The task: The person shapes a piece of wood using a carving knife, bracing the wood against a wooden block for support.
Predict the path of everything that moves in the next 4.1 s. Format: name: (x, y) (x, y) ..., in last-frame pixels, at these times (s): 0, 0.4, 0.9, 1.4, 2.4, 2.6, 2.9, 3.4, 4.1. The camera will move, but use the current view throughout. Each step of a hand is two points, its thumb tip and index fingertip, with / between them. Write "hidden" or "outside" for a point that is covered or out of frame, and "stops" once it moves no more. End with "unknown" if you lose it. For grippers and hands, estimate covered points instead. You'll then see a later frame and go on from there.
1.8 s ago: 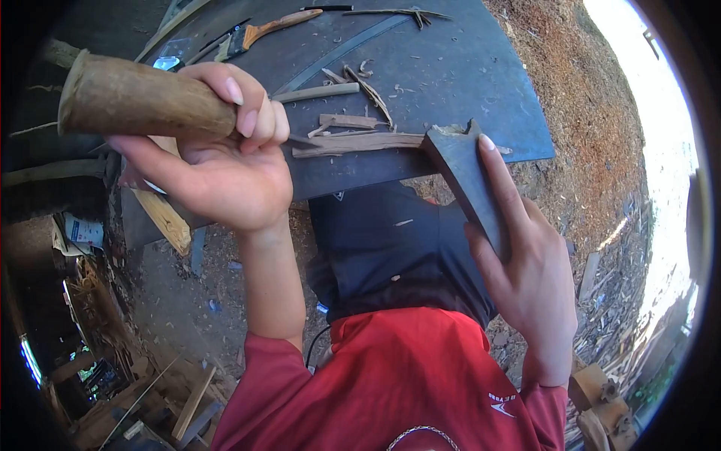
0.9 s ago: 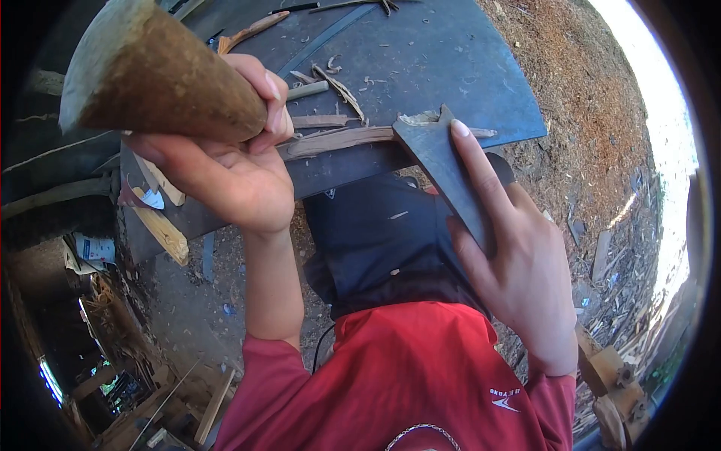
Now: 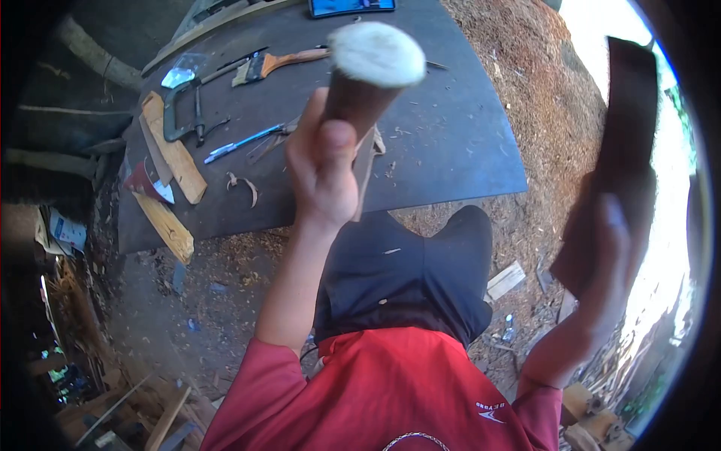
wooden-handled carving knife: (349, 113) (298, 137) (352, 195) (347, 220) (468, 181) (480, 190) (533, 233) (513, 239) (459, 172)
dark notched wooden block: (614, 169) (487, 149) (504, 170) (515, 191) (510, 161) (502, 193) (481, 267) (510, 225) hidden
long tapered wood piece: (364, 169) (376, 197) (411, 152) (432, 189) (414, 194) stops
left hand: (322, 127)/(359, 115) (348, 148)/(310, 140) (363, 201)/(356, 182) (361, 224)/(366, 192) (514, 190)/(484, 161) (531, 193)/(498, 160) (586, 270)/(574, 190) (568, 259)/(542, 217) (526, 188)/(471, 134)
right hand: (607, 200)/(620, 155) (482, 174)/(511, 140) (497, 196)/(518, 169) (508, 210)/(526, 186) (519, 255)/(543, 217) (514, 288)/(538, 245) (492, 283)/(518, 243) (505, 293)/(527, 260) (494, 279)/(509, 245)

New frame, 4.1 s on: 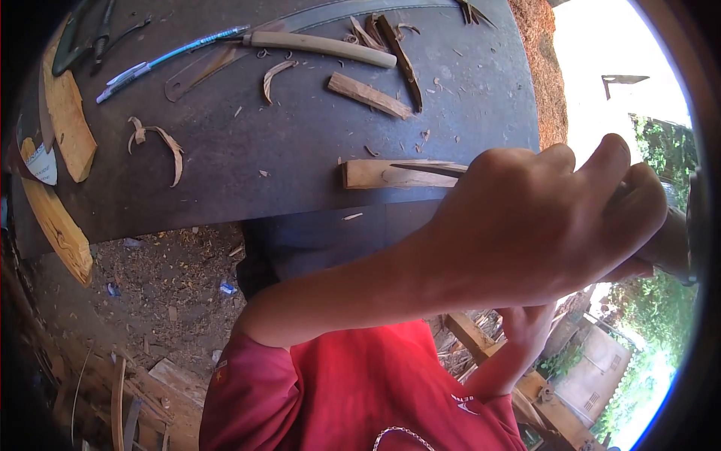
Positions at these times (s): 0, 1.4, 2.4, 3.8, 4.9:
wooden-handled carving knife: (558, 203) (553, 193) (566, 174) (556, 146) (531, 271)
dark notched wooden block: hidden hidden hidden (689, 240) (511, 192)
left hand: (623, 264)/(619, 191) (626, 257)/(623, 154) (643, 235)/(626, 131) (618, 192)/(595, 90) (549, 259)/(581, 257)

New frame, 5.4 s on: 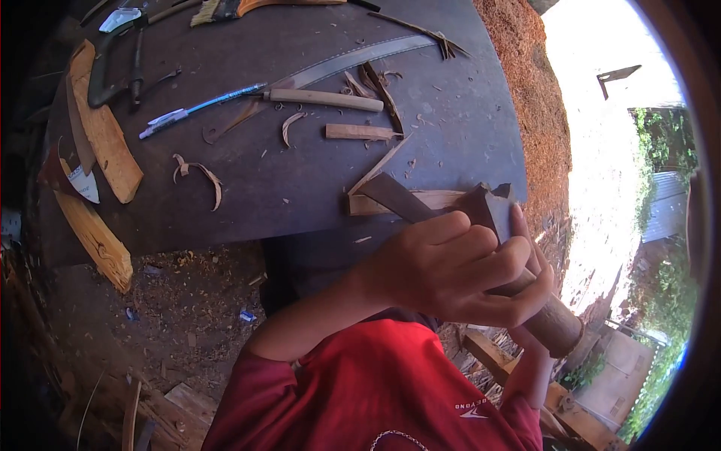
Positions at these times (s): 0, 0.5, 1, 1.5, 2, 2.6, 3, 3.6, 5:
wooden-handled carving knife: (479, 259) (473, 221) (516, 226) (529, 233) (378, 289) (329, 264) (301, 284) (290, 269) (464, 217)
dark notched wooden block: (493, 216) (513, 271) (507, 229) (499, 193) (533, 251) (522, 254) (515, 253) (508, 259) (517, 276)
long tapered wood piece: (434, 201) (434, 201) (434, 201) (434, 201) (434, 201) (402, 200) (381, 209) (381, 158) (390, 182)
thin pointed wood sliver: (379, 166) (367, 159) (362, 155) stops
left hand: (512, 266)/(543, 273) (510, 233)/(539, 219) (548, 248)/(584, 216) (568, 264)/(586, 236) (402, 255)/(410, 242) (341, 235)/(361, 206) (313, 247)/(323, 227) (312, 238)/(315, 216) (545, 241)/(521, 183)
right hand: (489, 271)/(511, 210) (494, 276)/(500, 241) (495, 287)/(506, 243) (505, 277)/(519, 245) (529, 262)/(545, 234) (521, 265)/(535, 238) (516, 264)/(528, 236) (509, 270)/(520, 241) (524, 263)/(548, 221)

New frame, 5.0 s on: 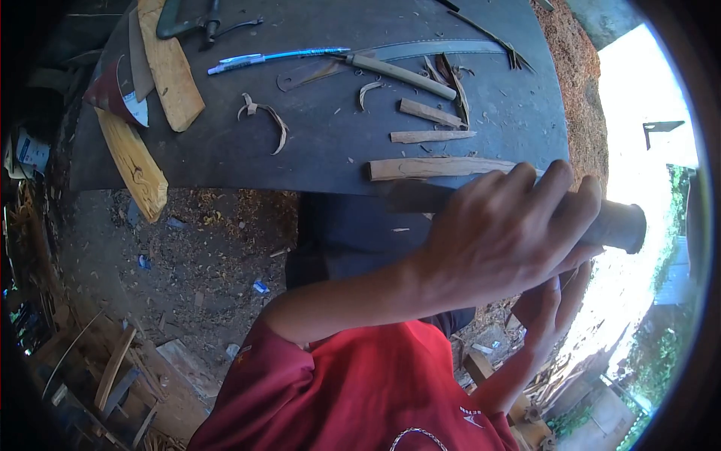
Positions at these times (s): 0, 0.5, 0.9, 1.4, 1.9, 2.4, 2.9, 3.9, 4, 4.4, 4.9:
wooden-handled carving knife: (518, 211) (515, 241) (515, 239) (519, 251) (528, 245) (529, 184) (533, 170) (551, 163) (555, 163) (561, 173) (560, 174)
dark notched wooden block: (546, 291) (564, 184) (547, 203) (557, 183) (546, 195) (564, 269) (554, 264) (539, 249) (540, 249) (537, 255) (539, 256)
long tapered wood piece: (451, 167) (451, 167) (460, 161) (467, 162) (444, 175) (378, 162) stops
left hand: (586, 249)/(574, 188) (563, 284)/(576, 223) (550, 279)/(570, 218) (546, 285)/(571, 224) (573, 291)/(593, 236) (593, 231)/(584, 166) (595, 212)/(585, 151) (586, 199)/(579, 126) (585, 203)/(577, 126) (585, 213)/(582, 130) (580, 217)/(571, 130)
right hand: (557, 277)/(582, 244) (565, 217)/(582, 153) (557, 272)/(574, 190) (562, 221)/(574, 152) (554, 257)/(568, 202) (542, 272)/(564, 224) (538, 274)/(562, 222) (525, 283)/(563, 219) stops

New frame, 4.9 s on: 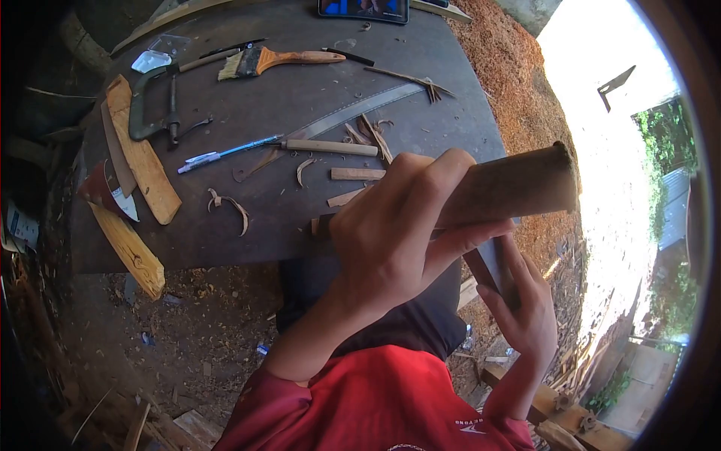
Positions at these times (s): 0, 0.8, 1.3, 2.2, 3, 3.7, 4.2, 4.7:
wooden-handled carving knife: (456, 198) (459, 203) (469, 220) (448, 201) (444, 196) (432, 198) (431, 207) (427, 222)
dark notched wooden block: (488, 265) (479, 272) (488, 286) (481, 273) (679, 243) (573, 254) (673, 246) (646, 228)
left hand: (492, 225)/(454, 158) (495, 226)/(472, 162) (516, 241)/(514, 180) (506, 220)/(495, 164) (503, 212)/(482, 155) (495, 212)/(475, 160) (493, 228)/(480, 180) (488, 250)/(482, 206)
right hand: (482, 292)/(506, 225) (471, 295)/(484, 230) (468, 296)/(477, 248) (467, 294)/(484, 236) unknown

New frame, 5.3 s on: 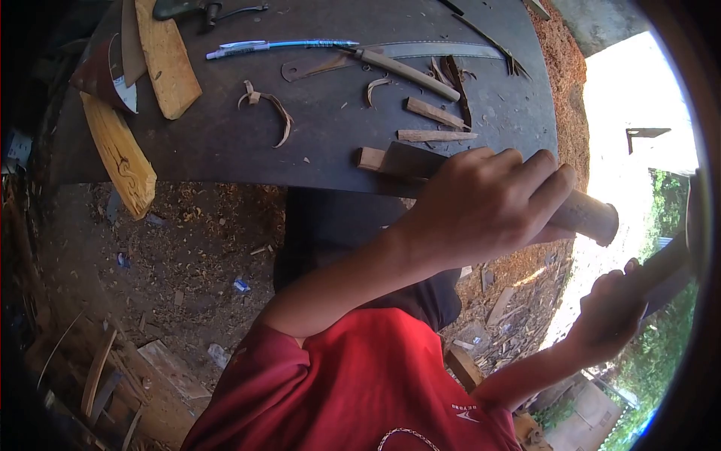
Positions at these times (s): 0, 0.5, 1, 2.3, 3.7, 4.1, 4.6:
wooden-handled carving knife: (507, 186) (509, 176) (516, 164) (506, 158) (482, 152) (478, 155) (459, 152)
dark notched wooden block: (660, 276) (657, 271) (675, 297) (620, 251) (567, 247) (644, 273) (646, 267)
left hand: (557, 234)/(561, 177) (564, 216)/(554, 164) (575, 197)/(554, 141) (565, 188)/(539, 136) (558, 186)/(512, 132) (557, 187)/(509, 135) (548, 180)/(494, 134)
right hand: (627, 280)/(668, 245) (630, 268)/(665, 244) (670, 321)/(682, 286) (630, 284)/(614, 244) (604, 268)/(583, 231) (642, 272)/(638, 236) (646, 266)/(644, 238)

